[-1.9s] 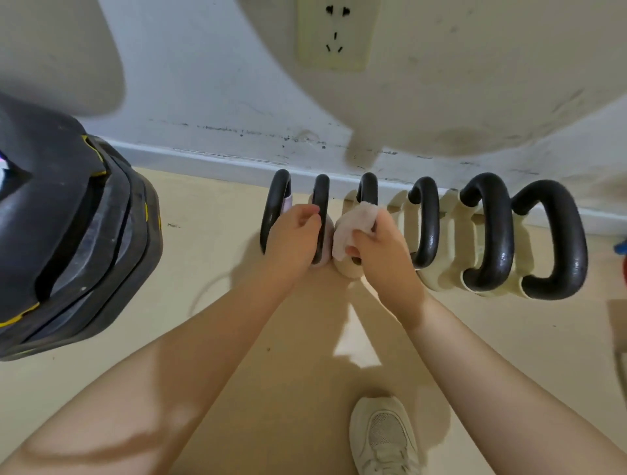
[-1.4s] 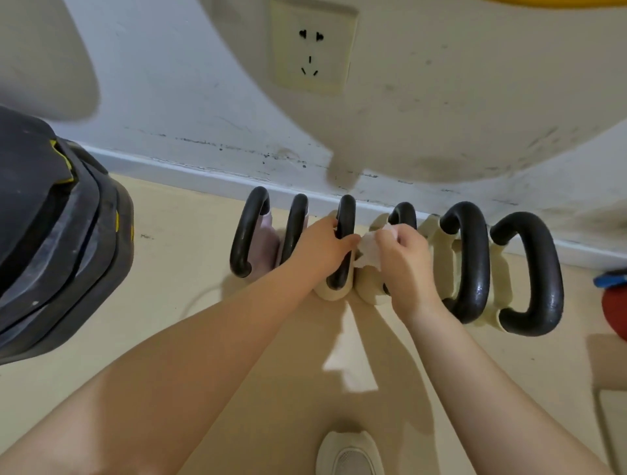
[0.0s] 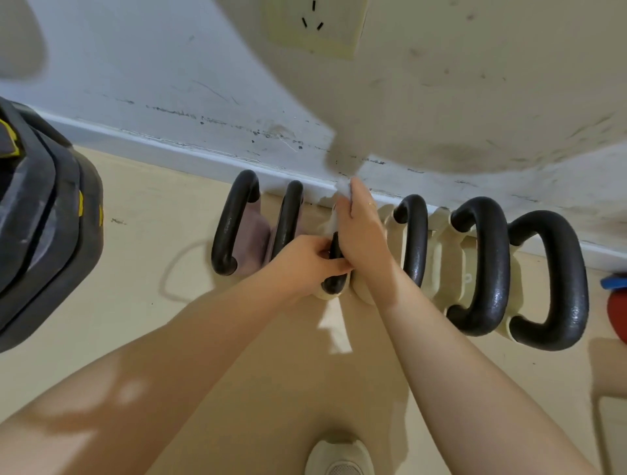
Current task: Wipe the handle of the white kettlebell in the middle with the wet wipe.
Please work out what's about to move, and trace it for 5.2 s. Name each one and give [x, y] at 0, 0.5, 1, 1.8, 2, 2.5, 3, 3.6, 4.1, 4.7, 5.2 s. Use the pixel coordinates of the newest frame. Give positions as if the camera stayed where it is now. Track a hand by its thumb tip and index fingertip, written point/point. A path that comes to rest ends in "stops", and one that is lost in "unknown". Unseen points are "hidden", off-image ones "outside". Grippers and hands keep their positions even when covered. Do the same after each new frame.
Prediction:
white wet wipe: [342, 194] [350, 185] [342, 188] [332, 193] [340, 198] [349, 197] [338, 265] [340, 262] [345, 205] [340, 213] [340, 203]
left hand: [355, 264]/[348, 263] [355, 261]/[348, 262] [356, 261]/[351, 259] [349, 254]/[347, 256] [349, 254]/[345, 244] [351, 257]/[350, 251] [314, 200]/[319, 206] [303, 266]/[315, 255] [347, 263]/[341, 245] [343, 263]/[343, 251] [338, 267]/[331, 280]
right hand: [342, 195]/[338, 196] [344, 182]/[333, 191] [316, 183]/[345, 217] [343, 168]/[332, 194] [337, 206]/[337, 193] [343, 189]/[331, 215] [321, 274]/[328, 277] [330, 261]/[322, 253] [342, 189]/[371, 168] [341, 237]/[339, 206] [325, 243]/[330, 249]

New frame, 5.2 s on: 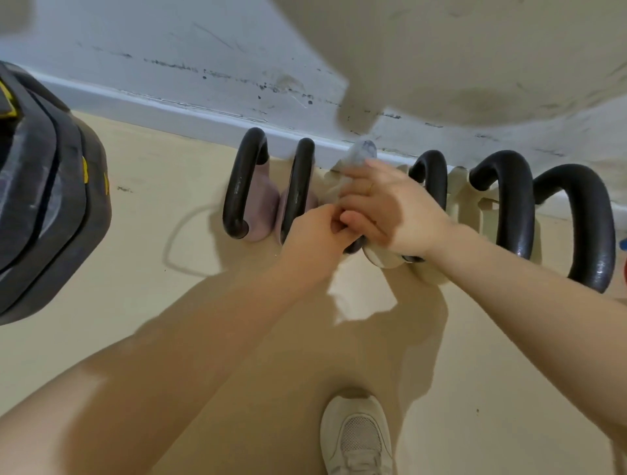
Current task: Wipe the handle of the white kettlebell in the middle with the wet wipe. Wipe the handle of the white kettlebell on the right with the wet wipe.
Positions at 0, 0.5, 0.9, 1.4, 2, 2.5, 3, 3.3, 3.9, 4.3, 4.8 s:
white wet wipe: [355, 159] hidden hidden hidden [358, 175] [357, 207] [398, 251] [506, 224] [447, 207] [450, 201] [451, 203]
left hand: [353, 227]/[346, 239] [321, 210]/[329, 204] [306, 212]/[320, 214] [288, 215]/[306, 223] [333, 233]/[352, 226] [356, 217]/[361, 232] [389, 209]/[379, 190] [435, 229]/[433, 229] [438, 230]/[431, 227] [438, 231]/[432, 227] [438, 229]/[435, 223]
right hand: [340, 201]/[344, 209] [333, 170]/[341, 183] [336, 234]/[367, 239] [351, 237]/[356, 223] [333, 199]/[352, 148] [337, 229]/[345, 219] [410, 257]/[405, 281] [521, 217]/[523, 237] [482, 180]/[476, 195] [451, 191]/[454, 182] [462, 200]/[463, 184]

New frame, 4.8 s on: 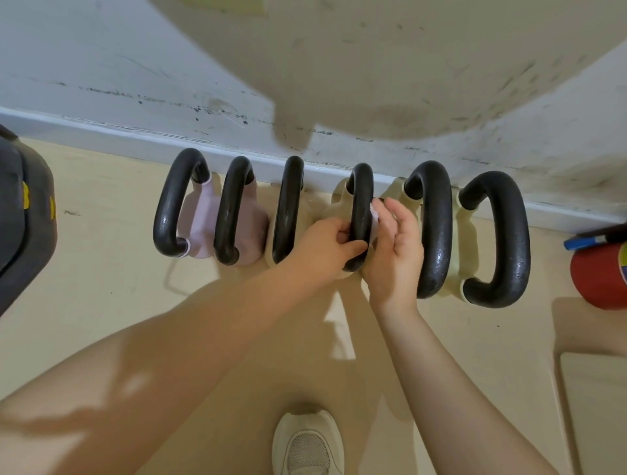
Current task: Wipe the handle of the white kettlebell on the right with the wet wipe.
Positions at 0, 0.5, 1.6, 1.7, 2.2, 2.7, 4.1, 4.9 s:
white wet wipe: [374, 213] [363, 202] [349, 171] [348, 168] hidden hidden [357, 194] [354, 207]
left hand: [365, 239]/[366, 233] [364, 240]/[364, 242] [357, 250]/[356, 243] [357, 249]/[359, 241] [357, 251]/[362, 239] [331, 200]/[333, 226] [332, 249]/[357, 235] [328, 252]/[358, 233]
right hand: [382, 210]/[384, 194] [359, 210]/[355, 200] [354, 164]/[337, 168] [351, 163]/[336, 173] [329, 199]/[354, 215] [356, 273]/[345, 239] [357, 219]/[369, 184] [359, 203]/[385, 183]

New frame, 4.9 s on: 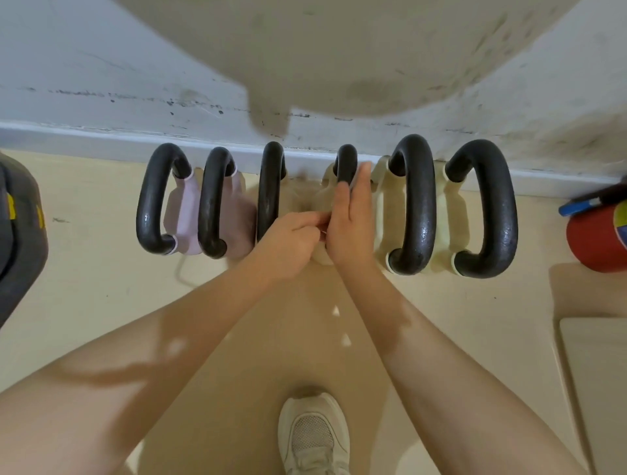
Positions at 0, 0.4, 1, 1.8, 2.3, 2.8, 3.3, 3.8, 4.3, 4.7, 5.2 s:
white wet wipe: [336, 189] [335, 195] [453, 203] [429, 172] [409, 157] [406, 140] [407, 145] [408, 151] [409, 157] [403, 172] [435, 156]
left hand: [313, 235]/[343, 215] [304, 238]/[335, 214] [384, 211]/[388, 191] [432, 219]/[432, 208] [438, 220]/[429, 217] [444, 218]/[431, 207] [437, 219]/[422, 201] [436, 218]/[425, 190] [428, 237]/[402, 210] [395, 202]/[398, 209] [425, 219]/[420, 177]
right hand: [341, 184]/[367, 161] [333, 225]/[324, 197] [483, 162]/[479, 180] [434, 181]/[417, 185] [422, 162]/[410, 142] [431, 119]/[401, 139] [376, 142]/[405, 169] [425, 127]/[397, 156] [402, 201]/[397, 202] [401, 212]/[400, 220] [440, 159]/[417, 167]

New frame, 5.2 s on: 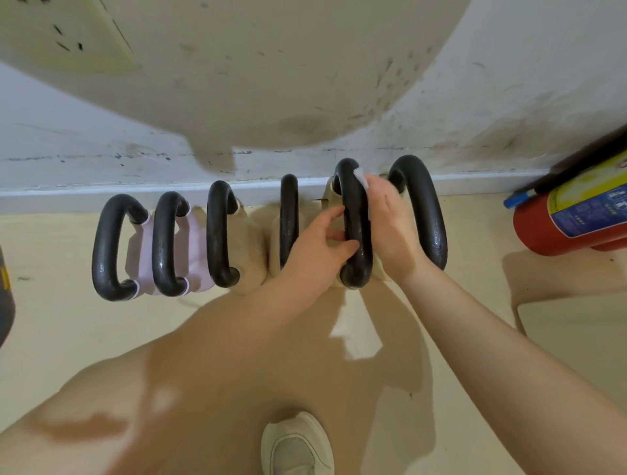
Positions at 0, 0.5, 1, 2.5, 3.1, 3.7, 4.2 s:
white wet wipe: [361, 178] [356, 200] [362, 245] [355, 243] [454, 185] [425, 181] hidden
left hand: [358, 236]/[351, 199] [362, 236]/[351, 199] [356, 247]/[350, 208] [340, 205]/[359, 202] [449, 203]/[434, 206] [447, 228]/[430, 219] [441, 211]/[433, 210]
right hand: [364, 181]/[348, 189] [353, 193]/[347, 200] [355, 245]/[350, 252] [356, 227]/[349, 244] [476, 158]/[462, 180] [450, 147]/[399, 163] [390, 177]/[399, 190]

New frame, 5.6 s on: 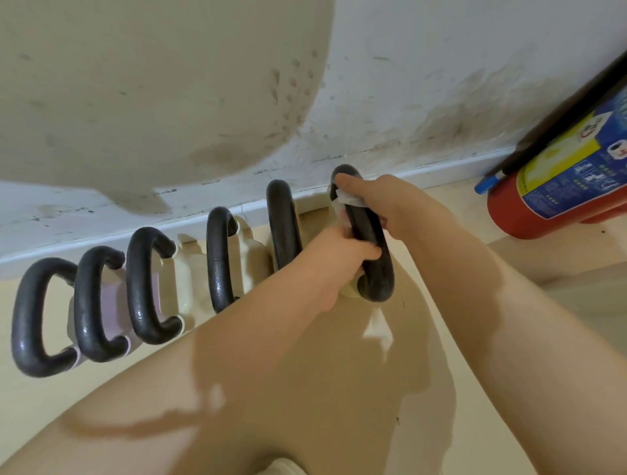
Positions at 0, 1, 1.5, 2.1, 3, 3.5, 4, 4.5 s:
white wet wipe: [348, 199] hidden hidden hidden [376, 301] [377, 238] [345, 231] [373, 269]
left hand: [381, 253]/[378, 235] [308, 210]/[354, 221] [261, 200]/[307, 199] [314, 236]/[333, 230] [383, 263]/[374, 261] [374, 248]/[377, 259] [329, 216]/[369, 256] [333, 235]/[373, 265]
right hand: [335, 175]/[344, 200] [356, 210]/[359, 180] [341, 244]/[358, 250] [373, 301]/[363, 286] [348, 289]/[362, 267] [367, 262]/[378, 210] [349, 249]/[337, 249] [357, 292]/[333, 286]

